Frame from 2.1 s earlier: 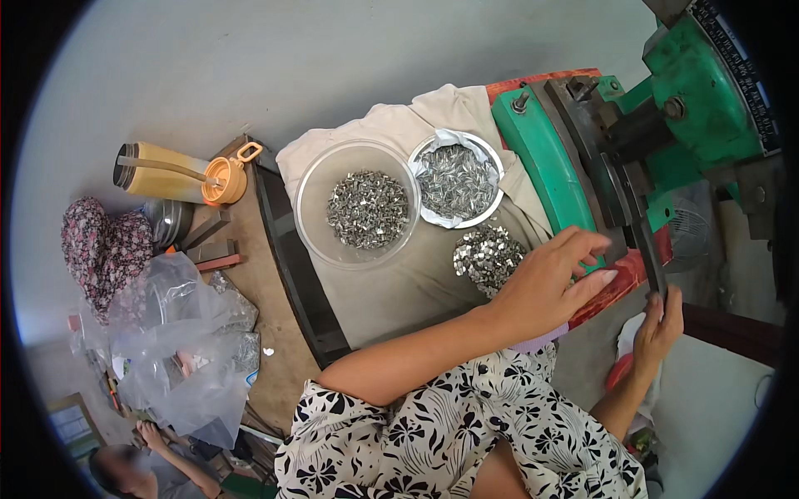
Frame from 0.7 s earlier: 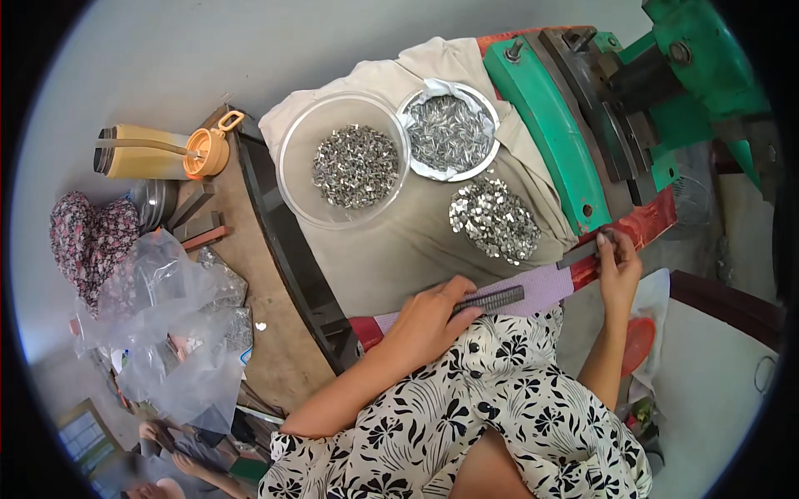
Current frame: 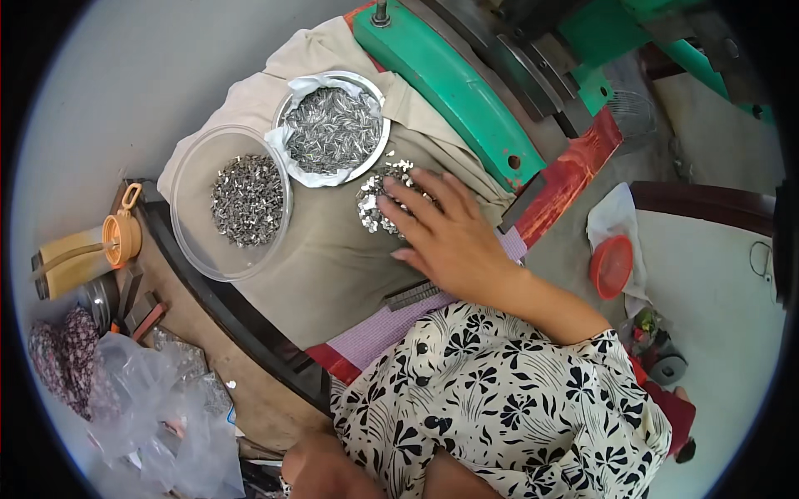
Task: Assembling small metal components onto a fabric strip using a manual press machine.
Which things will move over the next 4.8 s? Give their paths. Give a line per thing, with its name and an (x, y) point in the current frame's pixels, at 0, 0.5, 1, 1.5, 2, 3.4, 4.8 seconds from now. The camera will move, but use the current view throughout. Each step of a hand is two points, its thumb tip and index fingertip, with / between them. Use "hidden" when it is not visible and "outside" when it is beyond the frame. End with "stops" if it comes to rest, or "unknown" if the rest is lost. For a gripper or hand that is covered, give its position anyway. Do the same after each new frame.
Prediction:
slotted metal jig bar: (422, 291) (422, 291) (422, 291) (422, 291) (422, 291) (418, 292) (405, 305)
loose pile of small shiny metal pieces: (395, 198) (402, 200) (382, 210) stops
left hand: outside outside (358, 284)/(358, 268) (370, 276)/(366, 270) (376, 263)/(369, 255) (398, 314)/(390, 301) (403, 324)/(396, 310)
right hand: (402, 256)/(382, 206) (396, 282)/(368, 246) (428, 263)/(420, 252) (412, 256)/(408, 248) (427, 292)/(422, 284) (409, 250)/(407, 242) (419, 292)/(421, 285)

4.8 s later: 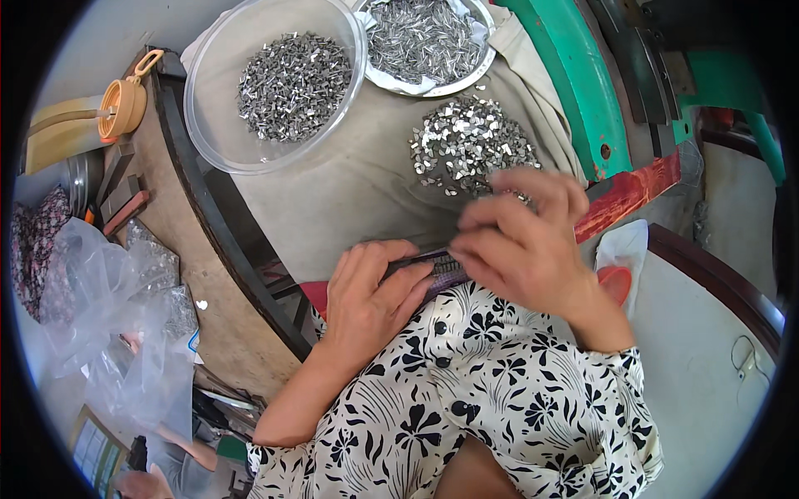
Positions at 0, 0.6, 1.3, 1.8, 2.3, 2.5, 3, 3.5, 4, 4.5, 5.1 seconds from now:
slotted metal jig bar: (439, 263) (462, 258) (458, 257) (457, 258) (462, 256) (447, 261) (451, 259) (464, 257) (463, 256) (464, 256) (452, 260)
left hand: (423, 284)/(423, 266) (423, 279)/(421, 253) (424, 276)/(420, 262) (420, 278)/(419, 265) (430, 274)/(426, 262) (430, 279)/(426, 261) (436, 278)/(433, 261) (429, 276)/(429, 259) (433, 275)/(432, 260) (436, 260)/(436, 251) (414, 229)/(412, 217)
right hand: (459, 252)/(466, 246) (464, 201)/(458, 190) (471, 224)/(473, 218) (483, 233)/(478, 222) (467, 205)/(464, 197) (468, 264)/(469, 258) (471, 269)/(474, 260) (476, 222)/(473, 215) (475, 222)/(477, 220) (468, 230)/(471, 222) (477, 268)/(479, 260)

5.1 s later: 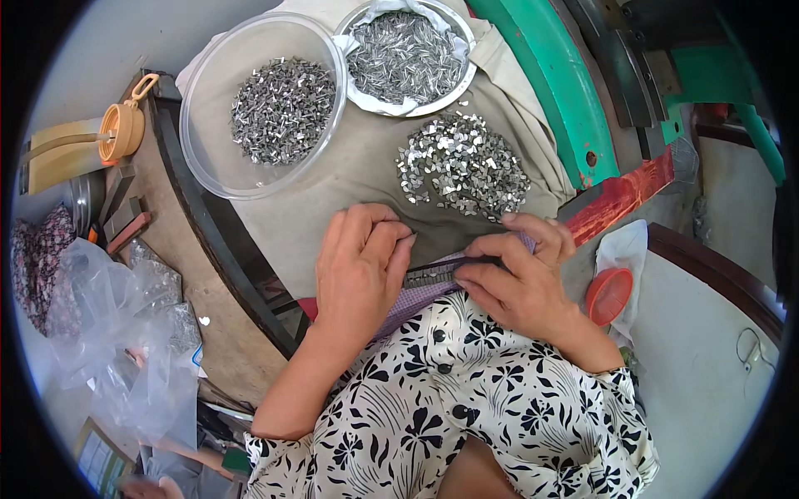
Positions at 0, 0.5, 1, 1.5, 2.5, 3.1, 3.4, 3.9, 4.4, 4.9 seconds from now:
slotted metal jig bar: (443, 273) (457, 270) (462, 270) (463, 272) (461, 268) (461, 268) (465, 269) (471, 267) (466, 267) (475, 266)
left hand: (405, 244)/(402, 233) (429, 289)/(427, 278) (442, 288)/(440, 274) (448, 285)/(446, 270) (413, 218)/(415, 206) (430, 277)/(432, 269) (439, 282)/(440, 273) (440, 283)/(440, 271) (441, 285)/(440, 271) (450, 282)/(452, 271)
right hand: (468, 279)/(469, 272) (453, 220)/(449, 213) (447, 223)/(443, 219) (476, 262)/(480, 253) (462, 224)/(454, 221) (459, 234)/(467, 227) (480, 274)/(489, 267) (468, 218)/(466, 213) (471, 228)/(477, 223) (489, 246)/(487, 235)

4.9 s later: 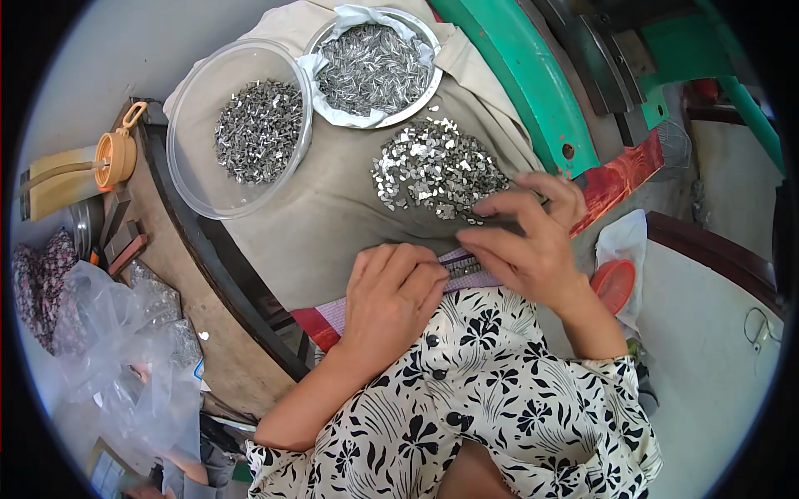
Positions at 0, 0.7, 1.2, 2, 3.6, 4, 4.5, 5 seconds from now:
slotted metal jig bar: (457, 268) (459, 269) (456, 269) (450, 270) (450, 270) (445, 270) (473, 262) (443, 272)
left hand: (437, 286)/(437, 275) (439, 284)/(437, 275) (460, 279)/(459, 270) (443, 223)/(442, 215) (417, 223)/(411, 219) (418, 225)/(412, 219) (464, 276)/(465, 269) (420, 295)/(417, 265)
right hand: (473, 248)/(469, 237) (461, 235)/(461, 230) (466, 242)/(470, 235) (481, 240)/(474, 235) (482, 253)/(484, 243) (491, 274)/(487, 265) (508, 266)/(504, 251) (480, 278)/(481, 268)

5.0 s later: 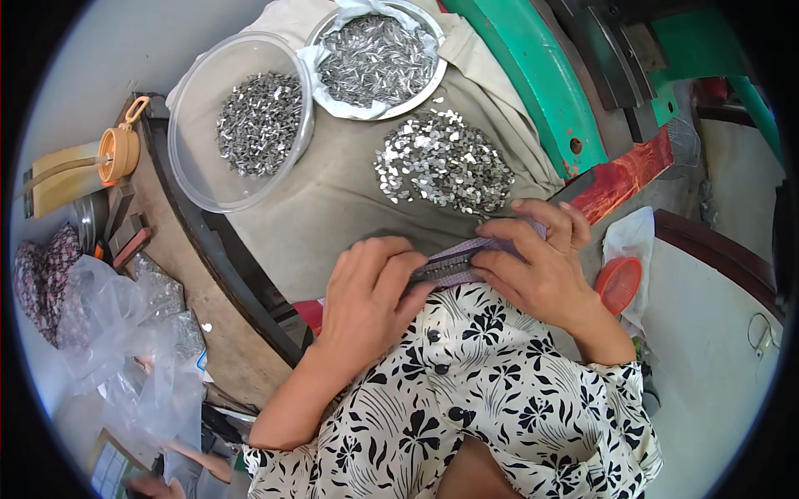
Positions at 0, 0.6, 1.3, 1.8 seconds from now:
slotted metal jig bar: (446, 267) (431, 271) (431, 269) (418, 259)
left hand: (423, 290)/(419, 260) (405, 288)/(404, 277) (399, 297)/(390, 275) (373, 290)/(365, 267)
right hand: (483, 273)/(484, 263) (470, 275)/(465, 271) (473, 280)/(473, 254) (473, 259)/(470, 237)

